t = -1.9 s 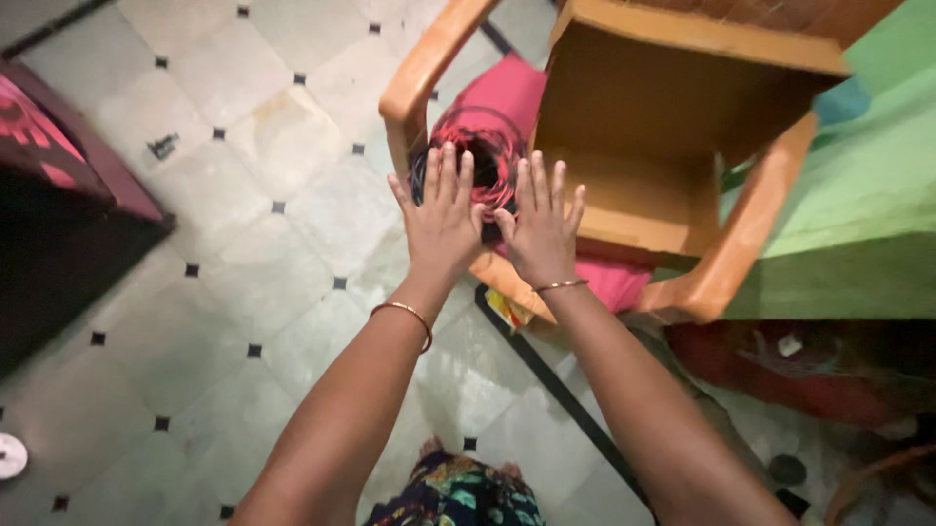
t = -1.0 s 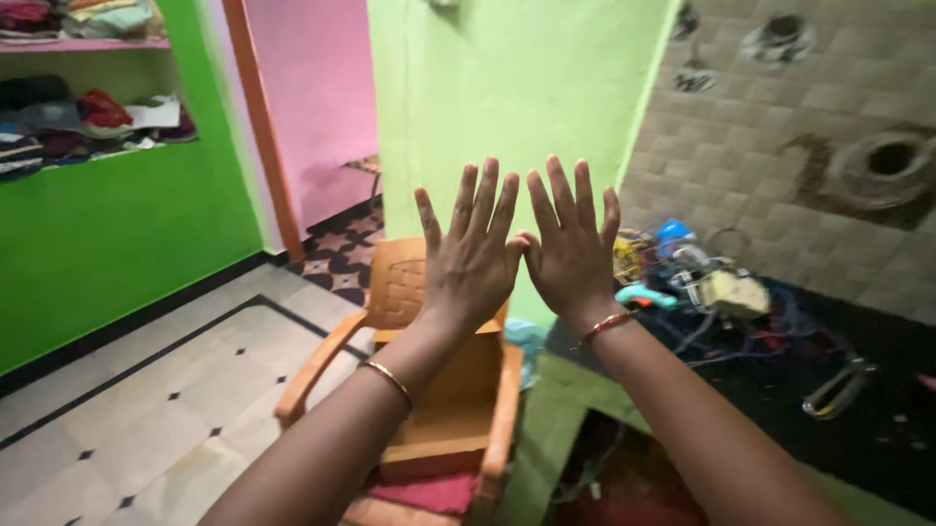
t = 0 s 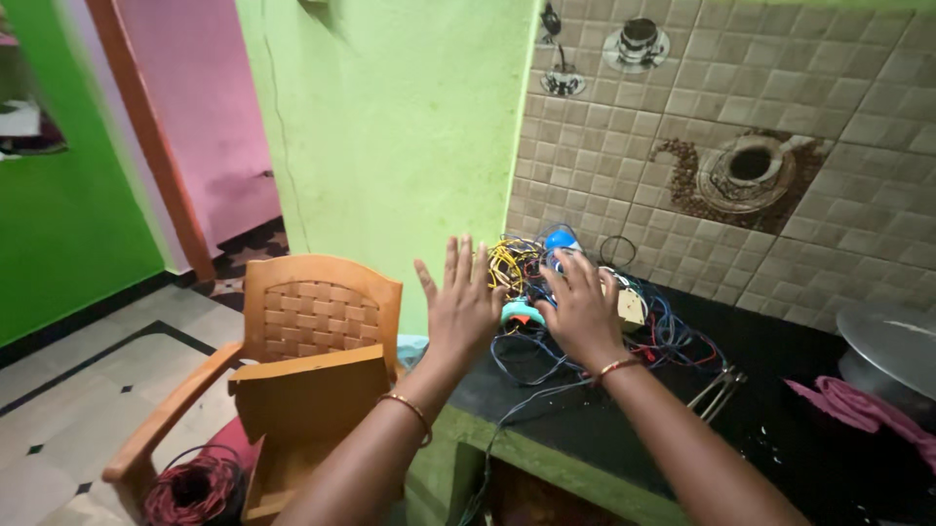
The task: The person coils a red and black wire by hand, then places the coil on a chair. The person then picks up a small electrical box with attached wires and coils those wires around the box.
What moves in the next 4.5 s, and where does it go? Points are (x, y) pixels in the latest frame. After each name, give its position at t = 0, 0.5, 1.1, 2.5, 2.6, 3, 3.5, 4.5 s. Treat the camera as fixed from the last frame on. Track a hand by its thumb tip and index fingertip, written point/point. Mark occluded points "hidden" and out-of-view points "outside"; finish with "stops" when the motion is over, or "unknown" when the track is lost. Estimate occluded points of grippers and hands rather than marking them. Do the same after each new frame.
cream electrical socket box with attached wires: (630, 305) (630, 305) (624, 295) (651, 275) (637, 268) (540, 261) (515, 267) (542, 251)
left hand: (503, 289)/(478, 245) (522, 316)/(500, 288) (560, 331)/(539, 315) (616, 285)/(610, 288) (599, 271)/(586, 273) (480, 262)/(484, 266) (448, 281)/(445, 272) (473, 271)/(476, 263)
right hand: (537, 308)/(545, 272) (598, 316)/(602, 320) (622, 291)/(608, 305) (646, 282)/(613, 282) (654, 283)/(618, 283) (583, 317)/(612, 288) (554, 317)/(575, 302) (602, 316)/(610, 290)

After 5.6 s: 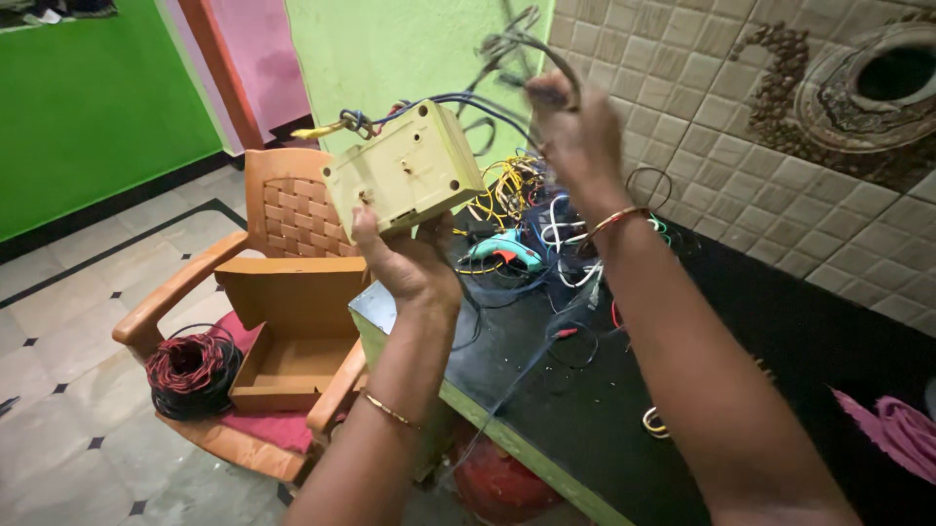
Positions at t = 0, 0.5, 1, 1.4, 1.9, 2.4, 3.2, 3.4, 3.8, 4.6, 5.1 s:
cream electrical socket box with attached wires: (404, 171) (280, 214) (133, 302) (82, 394) (64, 468) (92, 417) outside outside outside outside (10, 457)
left hand: (358, 213)/(379, 184) (232, 248)/(259, 225) (75, 338)/(93, 339) (25, 427)/(63, 405) outside/(12, 434) outside/(26, 407) (30, 459)/outside outside outside outside outside
right hand: (535, 97)/(533, 96) (384, 177)/(378, 186) (296, 303)/(298, 299) (147, 340)/(115, 331) (130, 439)/(152, 397) (133, 402)/(98, 383) (40, 431)/(77, 375) (45, 459)/(76, 393) outside (283, 407)/(289, 416) outside

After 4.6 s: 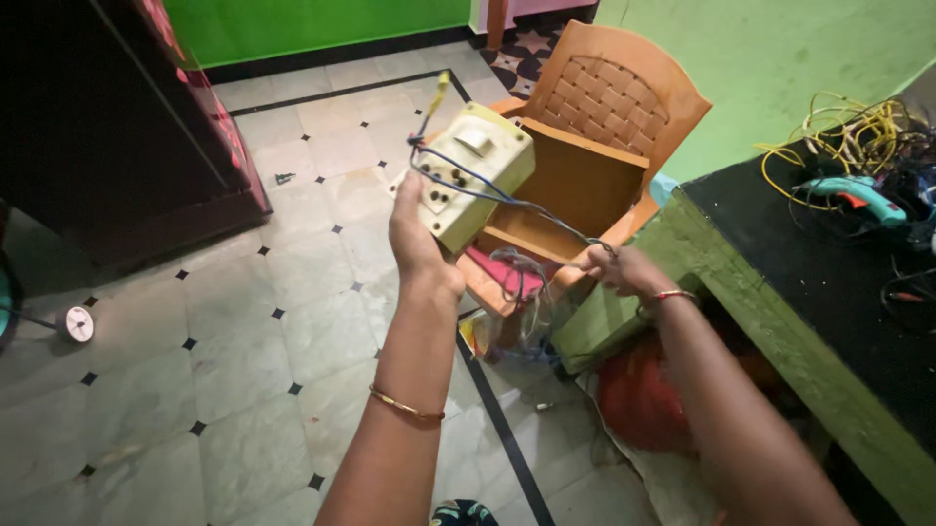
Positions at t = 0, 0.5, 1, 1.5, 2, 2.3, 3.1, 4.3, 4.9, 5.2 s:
cream electrical socket box with attached wires: (465, 174) (511, 180) (545, 274) (510, 170) (472, 155) (550, 301) (494, 210) (552, 254) (485, 210) (457, 181)
left hand: (410, 179)/(431, 168) (457, 175)/(467, 171) (525, 237)/(536, 232) (534, 178)/(479, 134) (417, 152)/(429, 144) (534, 258)/(538, 244) (492, 213)/(428, 187) (506, 221)/(524, 217) (487, 193)/(433, 175) (400, 184)/(409, 179)
right hand: (597, 250)/(588, 261) (511, 328)/(509, 328) (564, 247)/(559, 239) (561, 166)/(561, 158) (533, 266)/(534, 291) (566, 265)/(563, 263) (546, 256)/(543, 226) (561, 260)/(547, 259) (539, 187)/(534, 172) (501, 268)/(488, 278)

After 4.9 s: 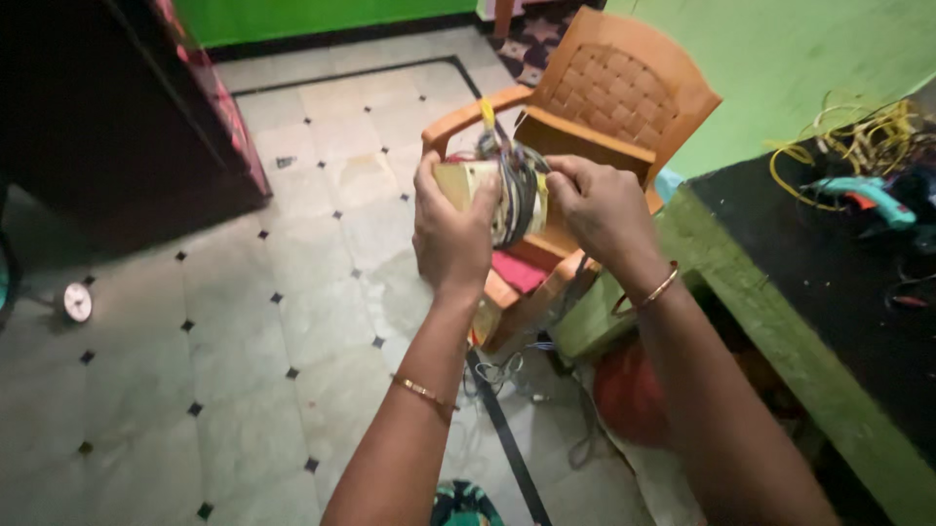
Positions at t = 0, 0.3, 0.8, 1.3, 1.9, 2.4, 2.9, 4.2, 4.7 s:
cream electrical socket box with attached wires: (490, 197) (462, 166) (515, 266) (483, 211) (448, 187) (526, 325) (466, 258) (522, 307) (466, 239)
left hand: (493, 180)/(437, 158) (402, 167)/(412, 163) (490, 230)/(492, 215) (507, 211)/(456, 166) (379, 193)/(398, 186) (515, 291)/(520, 262) (486, 258)/(440, 213) (524, 293)/(509, 247) (482, 228)/(424, 200)
right hand: (547, 175)/(543, 159) (505, 258)/(491, 268) (557, 219)/(555, 213) (534, 191)/(530, 142) (504, 308)/(493, 325) (564, 245)/(572, 248) (577, 212)/(574, 214) (558, 244)/(546, 237) (529, 236)/(533, 219)

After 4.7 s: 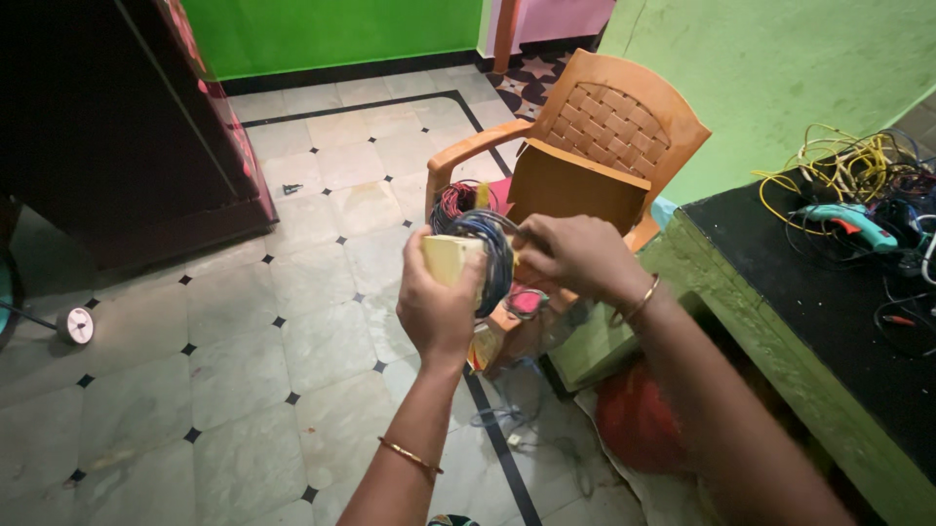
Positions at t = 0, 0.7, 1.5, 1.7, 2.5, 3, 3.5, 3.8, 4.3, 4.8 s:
cream electrical socket box with attached wires: (465, 262) (418, 223) (417, 229) (439, 231) (439, 216) (392, 222) (421, 218) (436, 222) (413, 222) (464, 241)
left hand: (479, 251)/(426, 226) (368, 236)/(354, 227) (350, 258)/(371, 233) (369, 255)/(388, 234) (372, 241)/(383, 224) (327, 252)/(347, 230) (364, 241)/(369, 234) (382, 238)/(383, 232) (364, 246)/(365, 236) (418, 265)/(407, 257)
right hand: (523, 259)/(527, 243) (549, 289)/(537, 285) (620, 349)/(609, 352) (617, 369)/(607, 369) (491, 366)/(489, 346) (676, 326)/(660, 327) (583, 320)/(582, 321) (599, 287)/(584, 290) (637, 278)/(627, 278) (584, 306)/(598, 303)

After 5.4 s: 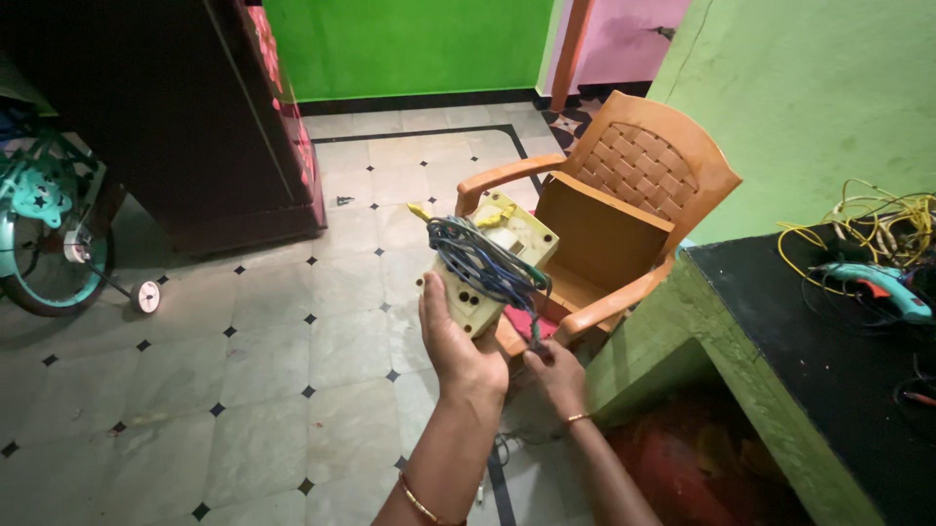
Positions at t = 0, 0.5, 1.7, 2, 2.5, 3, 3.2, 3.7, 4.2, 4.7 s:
cream electrical socket box with attached wires: (487, 263) (387, 263) (489, 259) (539, 400) (458, 268) (483, 278) (518, 340) (479, 285) (439, 260) (500, 311)
left hand: (425, 280)/(440, 265) (327, 293)/(345, 271) (423, 251)/(460, 242) (537, 350)/(544, 340) (435, 259)/(401, 250) (411, 265)/(443, 257) (470, 288)/(496, 288) (493, 278)/(450, 238) (387, 253)/(379, 248) (445, 269)/(474, 271)
right hand: (525, 351)/(535, 345) (649, 334)/(629, 326) (522, 384)/(519, 395) (568, 271)/(566, 273) (517, 276)/(516, 292) (495, 372)/(497, 390) (543, 326)/(544, 326) (539, 266)/(549, 257) (484, 340)/(472, 357) (546, 315)/(541, 304)

